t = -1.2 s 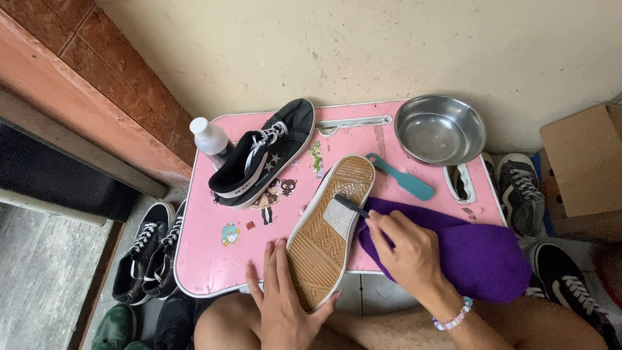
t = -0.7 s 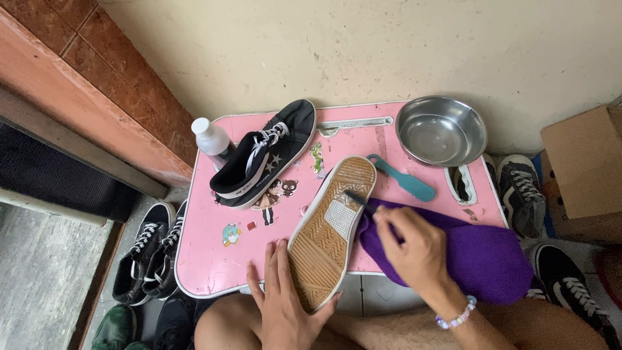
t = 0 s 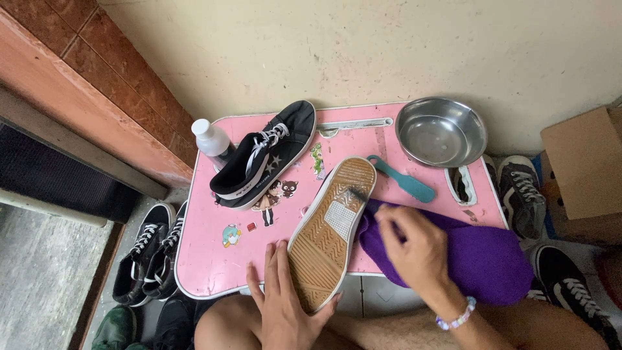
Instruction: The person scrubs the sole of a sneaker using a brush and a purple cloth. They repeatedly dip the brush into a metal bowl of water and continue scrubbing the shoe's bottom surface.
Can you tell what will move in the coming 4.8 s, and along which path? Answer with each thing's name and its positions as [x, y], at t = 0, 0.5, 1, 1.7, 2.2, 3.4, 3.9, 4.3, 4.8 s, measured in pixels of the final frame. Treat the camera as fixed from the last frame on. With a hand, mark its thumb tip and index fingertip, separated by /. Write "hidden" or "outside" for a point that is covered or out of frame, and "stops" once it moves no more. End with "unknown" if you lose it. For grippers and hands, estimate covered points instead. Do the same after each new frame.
small dark scrubbing brush: [372, 204] [379, 203] [379, 207] [370, 221] [372, 220] [385, 204] [362, 206] [355, 207] [359, 198]
right hand: [383, 216]/[383, 212] [390, 216]/[390, 214] [391, 220]/[391, 220] [388, 227]/[388, 233] [388, 226]/[390, 230] [394, 215]/[397, 217] [376, 217]/[375, 214] [359, 219]/[362, 222] [364, 215]/[368, 219]

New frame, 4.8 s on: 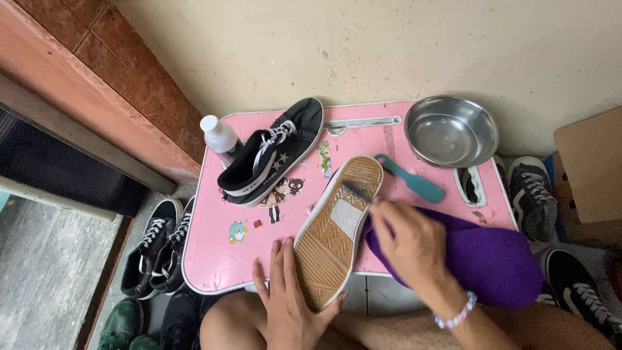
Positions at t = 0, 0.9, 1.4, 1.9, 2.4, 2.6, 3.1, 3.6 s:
small dark scrubbing brush: [367, 198] [355, 209] [359, 206] [360, 203] [341, 230] [365, 202] [362, 205] [344, 224]
right hand: [372, 215]/[375, 219] [366, 217]/[368, 216] [365, 224]/[368, 226] [367, 218]/[367, 214] [357, 238]/[355, 232] [371, 217]/[372, 213] [369, 217]/[370, 211] [359, 232]/[357, 221]

